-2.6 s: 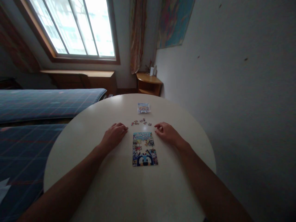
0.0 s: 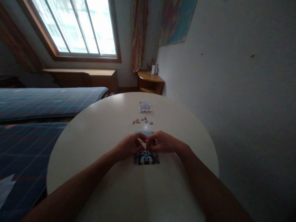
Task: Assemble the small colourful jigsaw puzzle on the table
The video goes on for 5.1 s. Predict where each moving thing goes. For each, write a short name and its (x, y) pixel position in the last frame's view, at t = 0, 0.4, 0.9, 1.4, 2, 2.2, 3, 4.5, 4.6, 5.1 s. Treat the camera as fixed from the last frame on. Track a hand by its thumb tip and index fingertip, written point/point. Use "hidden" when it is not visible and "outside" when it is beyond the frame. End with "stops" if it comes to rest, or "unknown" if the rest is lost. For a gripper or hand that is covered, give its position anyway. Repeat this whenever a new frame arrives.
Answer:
left hand: (143, 148)/(147, 142) (142, 147)/(147, 142) (142, 150)/(146, 145) (140, 148)/(144, 144) (141, 145)/(143, 142) (140, 143)/(141, 141) (141, 146)/(142, 144) (138, 150)/(140, 152) stops
right hand: (150, 149)/(147, 150) (150, 148)/(148, 150) (150, 148)/(148, 149) (150, 151)/(147, 150) (148, 146)/(146, 147) (148, 146)/(147, 146) (148, 145)/(147, 146) (147, 147)/(146, 147) (147, 147)/(146, 147) (147, 146)/(141, 144)

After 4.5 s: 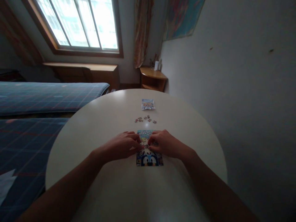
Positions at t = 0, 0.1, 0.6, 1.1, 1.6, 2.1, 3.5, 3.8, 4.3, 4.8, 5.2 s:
dark jigsaw piece: (146, 147) (145, 147) (146, 144) (149, 142) (145, 146) (145, 147) (148, 146) stops
reddish jigsaw piece: (136, 121) (136, 121) (136, 121) (136, 121) (136, 121) (136, 121) (136, 121) (135, 126) (136, 128) (142, 130) (146, 136)
left hand: (140, 150)/(142, 152) (140, 149)/(140, 152) (140, 150)/(140, 151) (140, 149)/(141, 151) (138, 150)/(141, 152) (139, 150)/(142, 151) (135, 121)/(134, 121) (134, 127)/(134, 126) (132, 129)/(135, 129) (140, 131)/(140, 128) (145, 136)/(145, 133)
right hand: (150, 147)/(148, 147) (149, 147)/(149, 147) (150, 146)/(144, 144) (150, 142)/(150, 140) (147, 147)/(147, 147) (147, 146)/(148, 146) (159, 128)/(158, 128) (158, 128)/(157, 127) (155, 124)/(155, 121) (153, 124)/(150, 122) (148, 137)/(146, 136)

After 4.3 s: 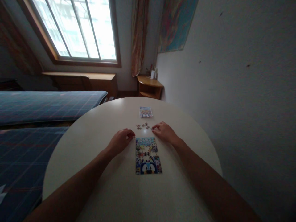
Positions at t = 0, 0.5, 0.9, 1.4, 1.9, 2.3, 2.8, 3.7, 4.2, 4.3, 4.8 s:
reddish jigsaw piece: (135, 136) (140, 138) (144, 143) (142, 143) (144, 145) (144, 146) (145, 148) hidden hidden hidden hidden
left hand: (131, 137)/(134, 137) (139, 138)/(139, 136) (144, 144)/(143, 141) (141, 144)/(143, 141) (139, 147)/(143, 145) (141, 148)/(144, 146) (141, 151)/(148, 149) stops
right hand: (153, 131)/(153, 128) (151, 131)/(148, 130) (147, 145)/(144, 143) (151, 145)/(148, 144) (150, 147)/(146, 145) (148, 147)/(145, 147) (149, 146)/(146, 146) (156, 132)/(153, 128) (151, 129)/(149, 127) (145, 126)/(145, 125) (138, 128)/(138, 127)

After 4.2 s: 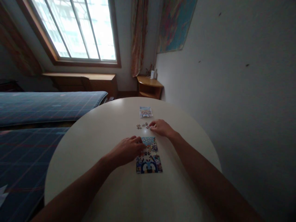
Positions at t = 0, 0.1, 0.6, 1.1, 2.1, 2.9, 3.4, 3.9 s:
multicoloured jigsaw piece: (138, 126) (138, 126) (138, 126) (138, 127) (145, 149) stops
right hand: (151, 128)/(149, 127) (146, 126)/(145, 125) (138, 128)/(139, 127) (139, 129)/(138, 126) (144, 148)/(146, 148) (144, 148)/(147, 148) (149, 151)/(148, 150) (149, 154)/(147, 152)

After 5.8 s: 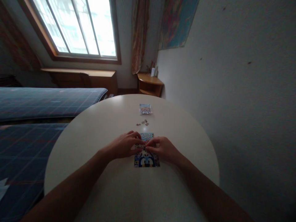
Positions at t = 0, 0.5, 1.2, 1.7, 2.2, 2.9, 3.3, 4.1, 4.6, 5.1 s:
multicoloured jigsaw piece: (138, 125) (138, 125) (138, 125) (138, 125) (138, 125) (138, 125) (138, 124) (137, 132) (140, 140) (142, 144)
left hand: (141, 151)/(147, 145) (142, 151)/(146, 145) (142, 151)/(146, 145) (142, 151)/(148, 148) (142, 153)/(146, 154) (133, 134)/(135, 135) (133, 133)/(134, 133) (136, 133)/(137, 133) (140, 141)/(140, 142) (140, 143)/(140, 145)
right hand: (146, 149)/(146, 148) (145, 150)/(145, 149) (148, 152)/(145, 147) (150, 158)/(149, 150) (150, 159)/(146, 156) (146, 127)/(145, 126) (138, 125)/(140, 124) (140, 134)/(139, 131) (150, 138)/(148, 137) (147, 147)/(146, 145)

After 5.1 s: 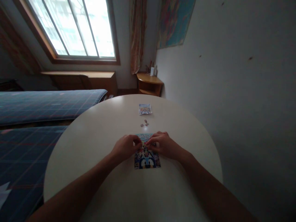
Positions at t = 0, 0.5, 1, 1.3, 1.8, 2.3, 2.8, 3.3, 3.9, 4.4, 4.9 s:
multicoloured jigsaw piece: (142, 125) (142, 125) (142, 125) (142, 125) (142, 125) (142, 125) (142, 125) (141, 126) (148, 138) (149, 143) (149, 144)
left hand: (140, 144)/(141, 146) (139, 144)/(140, 146) (139, 143)/(139, 144) (139, 143)/(137, 142) (139, 144)/(137, 139) (139, 130)/(139, 123) (141, 127)/(140, 126) (141, 127)/(140, 126) (147, 138)/(148, 134) (150, 141)/(148, 133) (147, 145)/(148, 139)
right hand: (148, 148)/(146, 146) (148, 152)/(144, 149) (147, 154)/(144, 148) (147, 154)/(144, 148) (146, 155)/(143, 148) (156, 140)/(154, 139) (158, 139)/(156, 138) (157, 139)/(155, 138) (152, 139)/(149, 134) (150, 147)/(150, 138) (152, 147)/(149, 145)

